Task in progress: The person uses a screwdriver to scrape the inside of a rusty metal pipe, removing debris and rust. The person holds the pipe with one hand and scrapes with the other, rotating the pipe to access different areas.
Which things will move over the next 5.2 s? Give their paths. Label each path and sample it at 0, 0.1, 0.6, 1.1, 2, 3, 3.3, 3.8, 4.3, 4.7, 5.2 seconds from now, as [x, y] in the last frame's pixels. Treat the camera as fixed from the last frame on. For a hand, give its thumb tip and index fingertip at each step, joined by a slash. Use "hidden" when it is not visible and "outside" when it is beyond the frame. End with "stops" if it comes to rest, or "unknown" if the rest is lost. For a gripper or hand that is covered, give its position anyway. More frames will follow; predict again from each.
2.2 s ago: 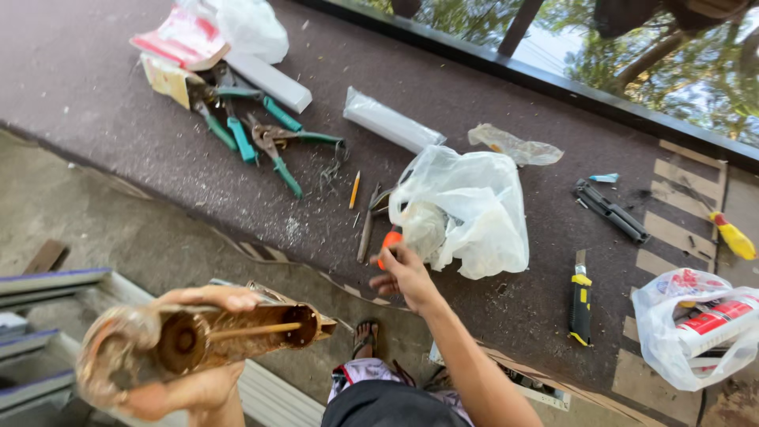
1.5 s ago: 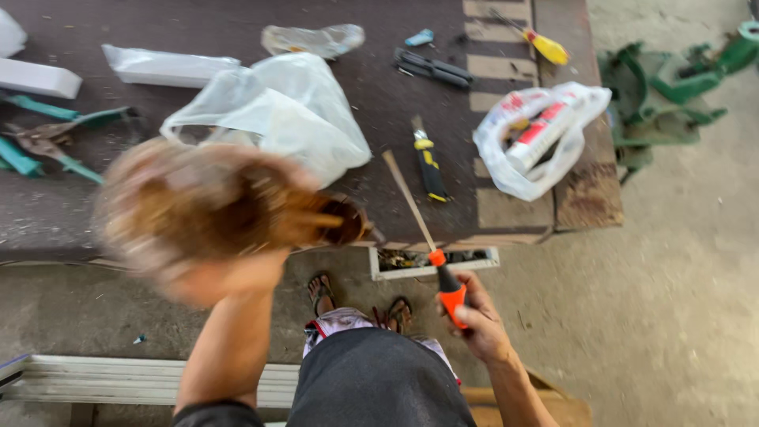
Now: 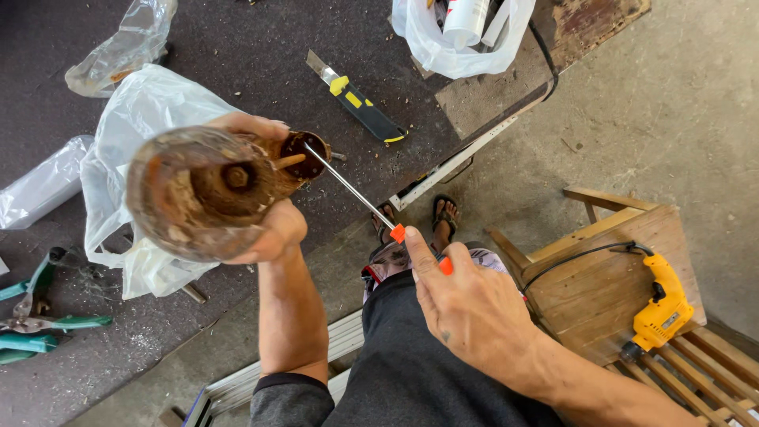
rusty metal caulking gun: [231, 181] [213, 179] [249, 176] [302, 208] [278, 195] [273, 150] [290, 142] [303, 134] [300, 127] [299, 123] [298, 115]
orange and black screwdriver: [389, 225] [392, 219] [408, 212] [427, 228] [421, 256] [404, 225] [398, 219] [394, 230] [385, 215] [380, 206] [380, 202]
left hand: [270, 264]/[230, 145] [247, 263]/[209, 143] [265, 233]/[254, 153] [313, 249]/[318, 168] [277, 243]/[251, 154] [234, 187]/[265, 104] [235, 138]/[269, 80] [229, 70]/[265, 44] [218, 61]/[262, 38] [233, 34]/[282, 54] [244, 28]/[285, 55]
right hand: [415, 281]/[412, 228] [419, 263]/[410, 212] [441, 261]/[432, 216] [457, 266]/[446, 230] [452, 296]/[442, 258] [437, 267]/[418, 236] [424, 262]/[412, 231] [407, 273]/[404, 237] [405, 263]/[399, 225] [403, 256]/[390, 214] [396, 240]/[389, 206]

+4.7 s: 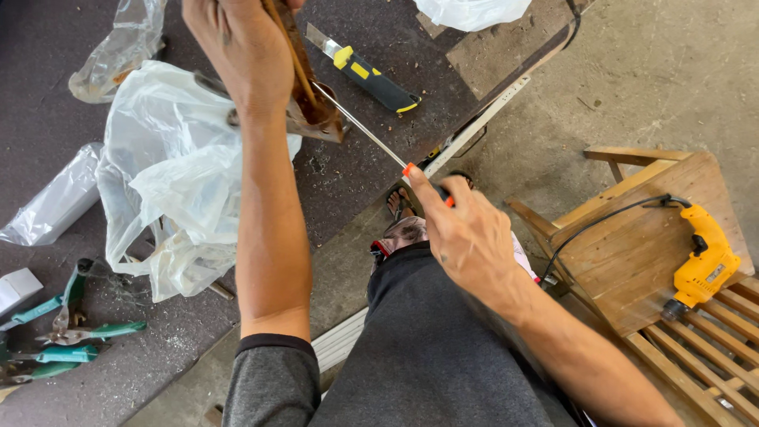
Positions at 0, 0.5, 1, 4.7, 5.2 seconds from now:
orange and black screwdriver: [400, 163] [399, 159] [437, 148] [476, 137] [472, 137]
left hand: outside outside/[280, 2] outside unknown
right hand: [430, 215]/[412, 169] [420, 199]/[410, 162] [476, 187]/[449, 153] [504, 164]/[489, 135] [506, 166]/[486, 137]

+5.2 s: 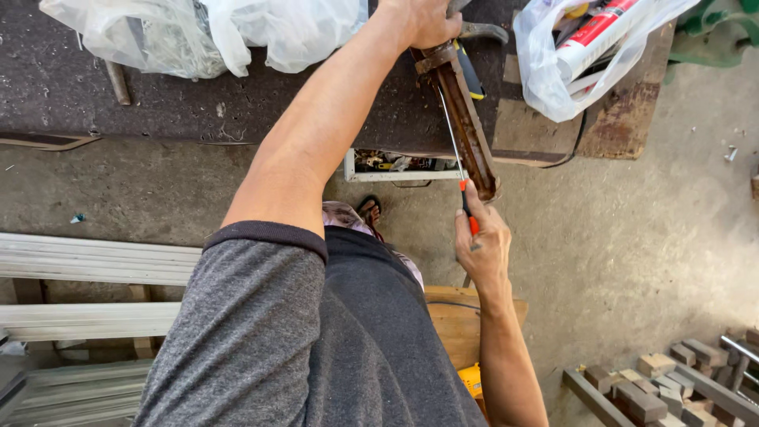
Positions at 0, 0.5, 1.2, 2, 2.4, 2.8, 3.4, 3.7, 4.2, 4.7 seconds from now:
rusty metal caulking gun: hidden hidden [457, 90] [468, 92] [458, 86] [457, 90] [456, 91] [467, 96] [469, 112] [459, 113]
orange and black screwdriver: [460, 172] [457, 156] [453, 156] [465, 153] [460, 153] [475, 182] [473, 174] [470, 174] [460, 188] [423, 187]
right hand: [462, 210]/[470, 179] [461, 204]/[469, 172] [446, 197]/[460, 170] [454, 198]/[471, 173] [454, 206]/[471, 176] [471, 211]/[484, 180] [472, 207]/[482, 170] [464, 220]/[478, 179] [446, 228]/[469, 191] [405, 222]/[433, 194]

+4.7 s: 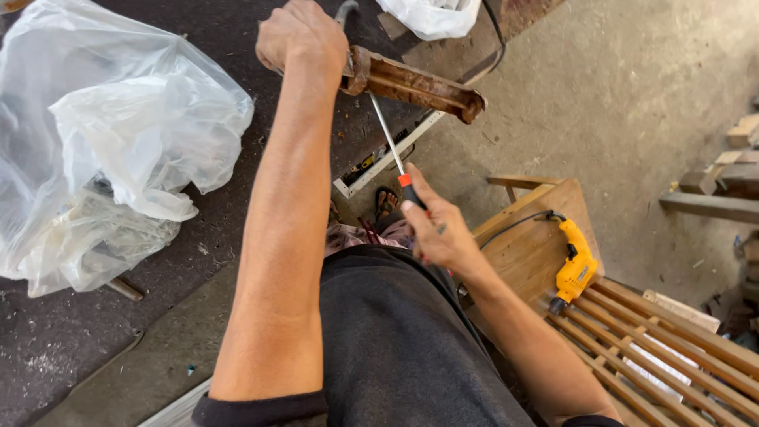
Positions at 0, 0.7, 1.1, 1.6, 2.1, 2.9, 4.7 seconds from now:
orange and black screwdriver: [401, 170] [386, 177] [394, 187] [412, 189] [369, 188] [402, 183] [465, 129]
left hand: [332, 27]/[304, 36] [314, 27]/[292, 44] [317, 28]/[293, 44] [315, 27]/[289, 43] [314, 38]/[287, 47] [317, 34]/[288, 43] unknown
right hand: [408, 210]/[413, 167] [389, 210]/[393, 176] [400, 222]/[400, 186] [407, 223]/[419, 185] [398, 224]/[402, 188] [416, 220]/[417, 185] [491, 153]/[472, 124]

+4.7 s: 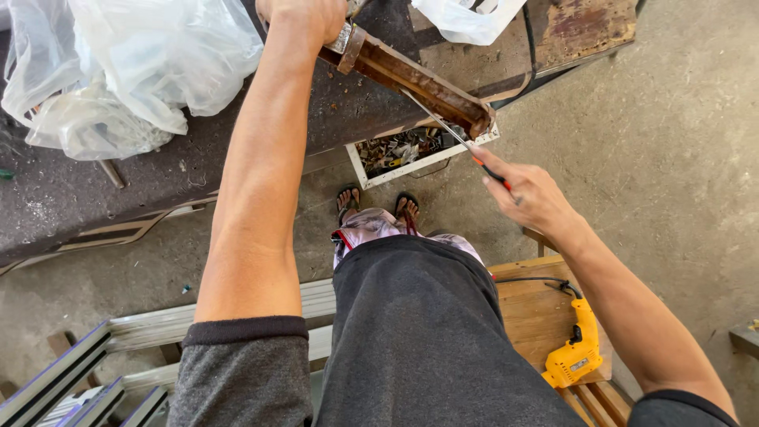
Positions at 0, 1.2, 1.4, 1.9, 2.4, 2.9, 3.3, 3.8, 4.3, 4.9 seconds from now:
orange and black screwdriver: [467, 147] [468, 136] [473, 137] [481, 143] [439, 127] [453, 136] [449, 134] [427, 123] [445, 123] [397, 148]
right hand: [488, 181]/[476, 144] [494, 171]/[479, 137] [494, 169]/[477, 134] [492, 169]/[475, 134] [471, 163]/[458, 126] [459, 163]/[447, 127] [452, 164]/[439, 125] [458, 158]/[443, 120] [457, 149]/[439, 113] [408, 174]/[397, 138]

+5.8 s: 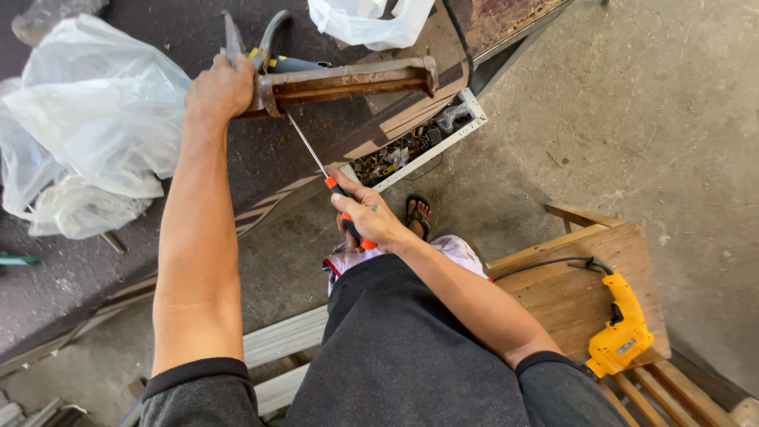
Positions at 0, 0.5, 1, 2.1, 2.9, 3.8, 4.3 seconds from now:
orange and black screwdriver: [327, 177] [318, 184] [325, 174] [337, 145] [354, 170] [338, 147] [350, 126]
left hand: [248, 43]/[227, 58] [245, 42]/[227, 60] [240, 47]/[223, 69] [238, 44]/[220, 64] [237, 55]/[224, 73] [231, 56]/[219, 72] [233, 60]/[224, 77]
right hand: [335, 204]/[328, 172] [321, 199]/[318, 163] [328, 200]/[325, 163] [353, 173]/[336, 135] [367, 189]/[352, 161] [367, 172]/[349, 138] [378, 151]/[354, 125]

